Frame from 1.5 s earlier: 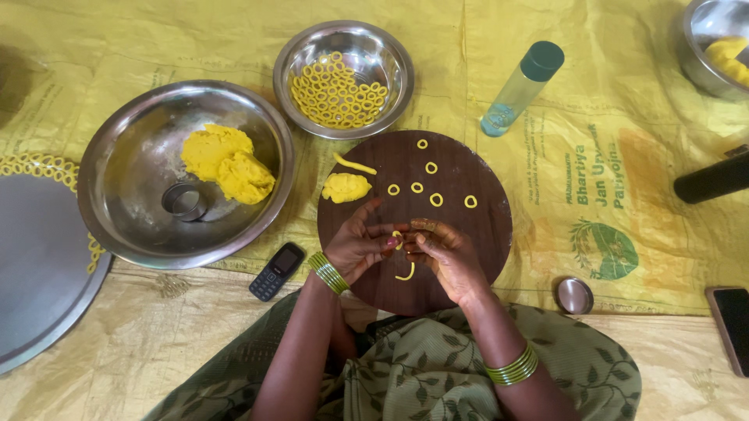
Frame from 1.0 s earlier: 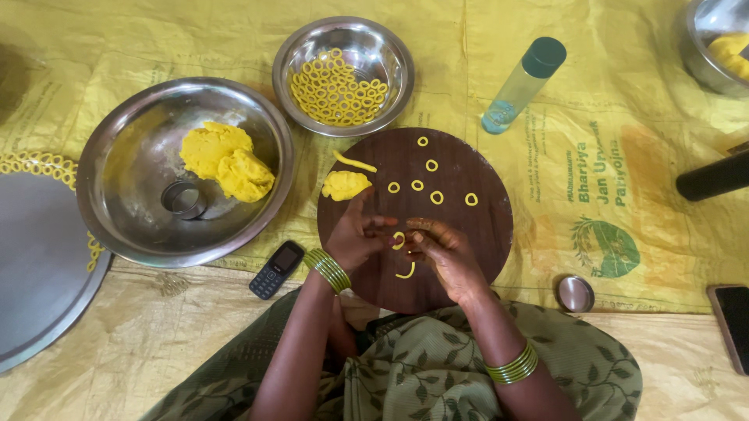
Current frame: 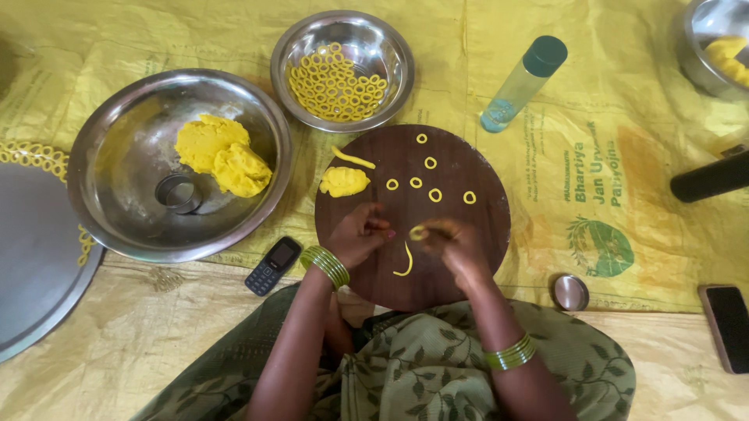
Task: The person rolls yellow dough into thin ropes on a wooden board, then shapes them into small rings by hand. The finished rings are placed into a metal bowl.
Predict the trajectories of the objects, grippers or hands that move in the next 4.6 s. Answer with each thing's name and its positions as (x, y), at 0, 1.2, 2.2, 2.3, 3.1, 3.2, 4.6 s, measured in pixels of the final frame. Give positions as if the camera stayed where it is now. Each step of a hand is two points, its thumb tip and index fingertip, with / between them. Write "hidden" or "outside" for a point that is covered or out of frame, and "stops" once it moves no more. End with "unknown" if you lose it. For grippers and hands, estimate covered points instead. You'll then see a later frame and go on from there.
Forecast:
small yellow dough ring: (418, 233) (448, 202) stops
thin yellow dough rope / ring: (410, 262) (408, 257) (420, 233) (421, 233) (416, 233) (416, 234) (414, 239)
left hand: (388, 238)/(380, 208) (393, 224)/(394, 195) (411, 220)/(413, 212) (411, 217)/(409, 211) (410, 221)/(413, 216) (410, 221)/(414, 217) (410, 238)/(408, 203)
right hand: (425, 234)/(421, 225) (405, 273)/(408, 273) (439, 227)/(437, 217) (437, 225)/(434, 217) (428, 232)/(423, 227) (426, 234)/(420, 231) (427, 233)/(425, 218)

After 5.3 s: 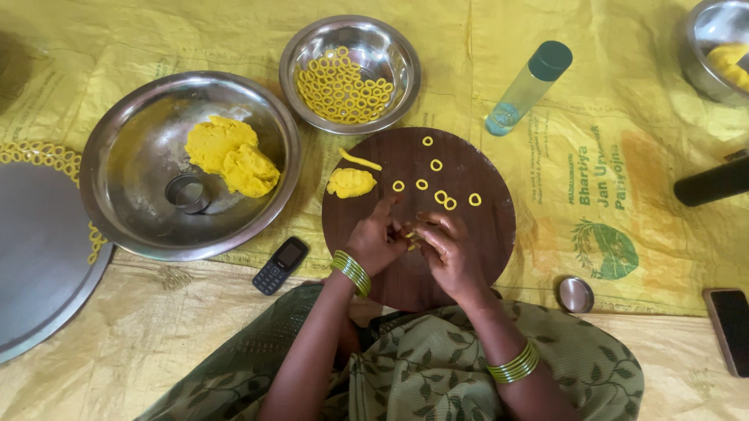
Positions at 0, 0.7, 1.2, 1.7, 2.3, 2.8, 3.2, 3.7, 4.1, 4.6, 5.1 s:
thin yellow dough rope / ring: (411, 236) (414, 234) (422, 237) (414, 251) (408, 246) (405, 248) (401, 255) (405, 248) (402, 248) (404, 246) (410, 247)
left hand: (407, 241)/(398, 195) (405, 232)/(397, 201) (412, 229)/(404, 212) (411, 243)/(400, 219) (399, 234)/(404, 223) (395, 239)/(401, 222) (395, 239)/(399, 220) (397, 233)/(396, 215) (398, 236)/(394, 212) (401, 237)/(398, 218) (401, 238)/(402, 219)
right hand: (422, 245)/(413, 224) (450, 221)/(443, 224) (429, 237)/(424, 227) (420, 248)/(415, 236) (427, 241)/(420, 232) (425, 243)/(417, 233) (421, 246)/(413, 233) (428, 236)/(413, 237) (413, 250)/(408, 245) stops

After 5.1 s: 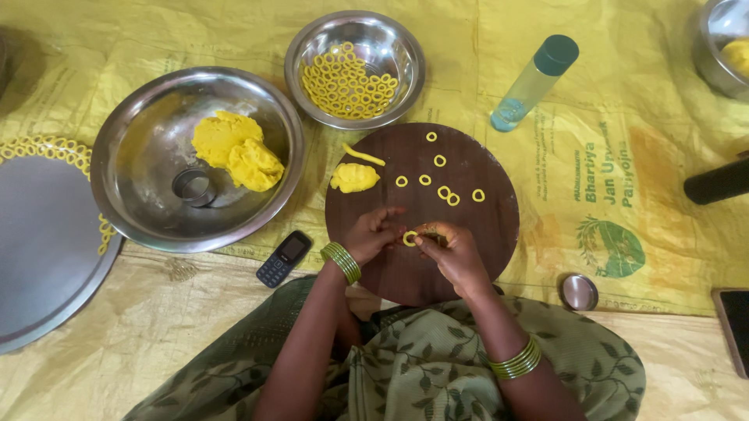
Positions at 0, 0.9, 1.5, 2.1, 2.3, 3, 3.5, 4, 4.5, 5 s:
thin yellow dough rope / ring: (411, 239) (408, 211) (392, 188) (413, 211) (415, 224) (411, 227) (411, 227) (409, 242) (408, 237) hidden
left hand: (402, 229)/(404, 210) (396, 212)/(402, 193) (385, 184)/(396, 161) (404, 207)/(411, 174) (408, 220)/(413, 189) (403, 231)/(401, 190) (402, 236)/(403, 185) (380, 194)/(419, 205) (367, 192)/(396, 195) (377, 205)/(371, 196)
right hand: (417, 240)/(414, 234) (430, 226)/(430, 239) (419, 218)/(420, 228) (424, 224)/(416, 220) (436, 223)/(424, 215) (421, 224)/(414, 218) (423, 222)/(415, 218) (421, 230)/(421, 212) (436, 217)/(426, 219) (472, 200)/(446, 207)

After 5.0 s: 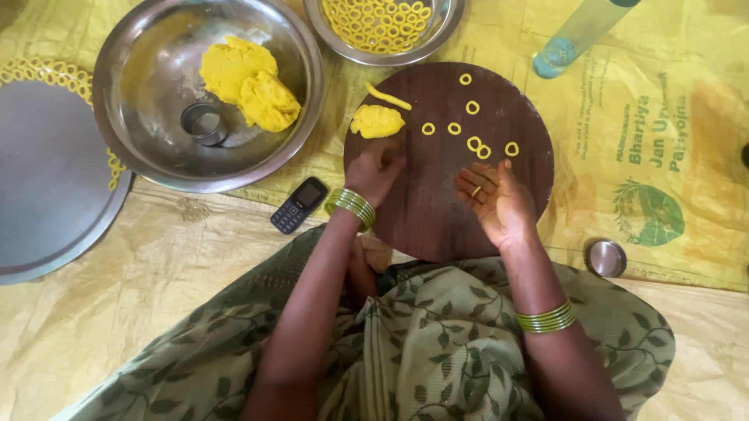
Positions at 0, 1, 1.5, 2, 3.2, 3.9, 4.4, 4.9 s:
thin yellow dough rope / ring: hidden hidden (414, 231) (428, 197) (430, 194) (433, 191) (432, 173) (428, 176)
left hand: (400, 160)/(393, 148) (397, 264)/(390, 260) (410, 234)/(402, 225) (414, 193)/(416, 191) (424, 180)/(423, 180) (426, 181)/(423, 176) (424, 182)/(416, 176) (425, 180)/(412, 176)
right hand: (509, 162)/(475, 167) (503, 163)/(484, 160) (486, 169)/(479, 157) (461, 168)/(431, 185) (451, 169)/(431, 175) (462, 165)/(436, 175) (479, 158)/(447, 156) (473, 158)/(440, 157)

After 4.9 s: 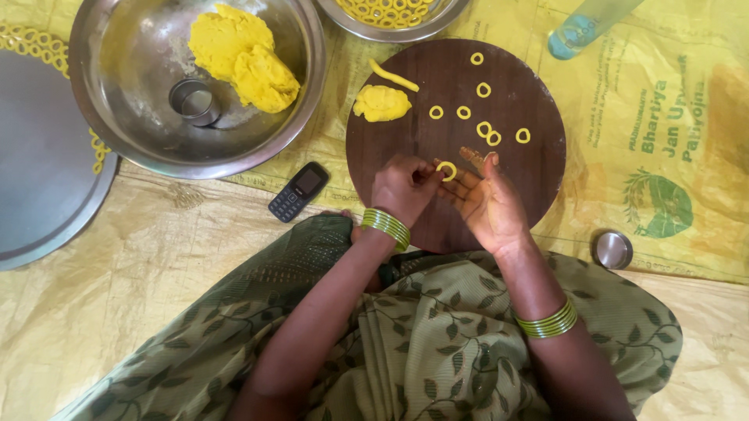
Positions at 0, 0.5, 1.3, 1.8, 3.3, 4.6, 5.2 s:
thin yellow dough rope / ring: (446, 171) (449, 165) (427, 165) (425, 157) (546, 110) (589, 130) (499, 184)
left hand: (442, 175)/(428, 170) (416, 148)/(422, 166) (415, 155)/(425, 144) (422, 149)/(424, 130) (455, 211)/(440, 159) (397, 107)/(388, 94) (418, 75)/(366, 89)
right hand: (499, 155)/(459, 150) (505, 160)/(471, 138) (491, 175)/(481, 132) (483, 166)/(464, 147) (585, 99)/(560, 93) (624, 122)/(608, 112) (511, 168)/(496, 165)

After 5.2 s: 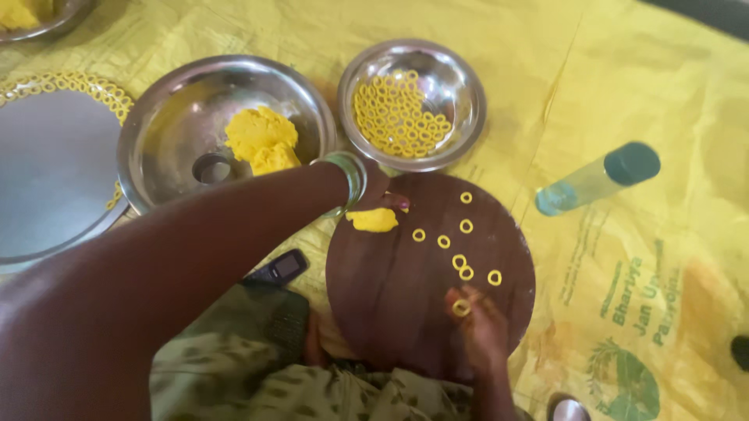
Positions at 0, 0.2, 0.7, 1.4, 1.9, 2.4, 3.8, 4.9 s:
thin yellow dough rope / ring: (461, 308) (435, 348) (439, 303) (455, 303) (578, 327) (439, 316) (414, 300) (416, 302)
steel bowl of dough rings: (411, 105) (411, 105) (450, 104) (433, 107) (396, 273) (385, 327) (394, 325) (392, 322)
left hand: (408, 205)/(368, 198) (407, 146)/(389, 130) (398, 160)/(388, 153) (384, 130)/(374, 124) (315, 260)/(319, 229) (301, 364)/(299, 355) (310, 370)/(297, 353) (306, 370)/(299, 352)
right hand: (474, 298)/(464, 290) (444, 335)/(435, 327) (448, 294)/(439, 281) (462, 307)/(456, 284) (587, 331)/(604, 321) (453, 305)/(464, 287) (402, 319)/(405, 304) (424, 323)/(427, 313)

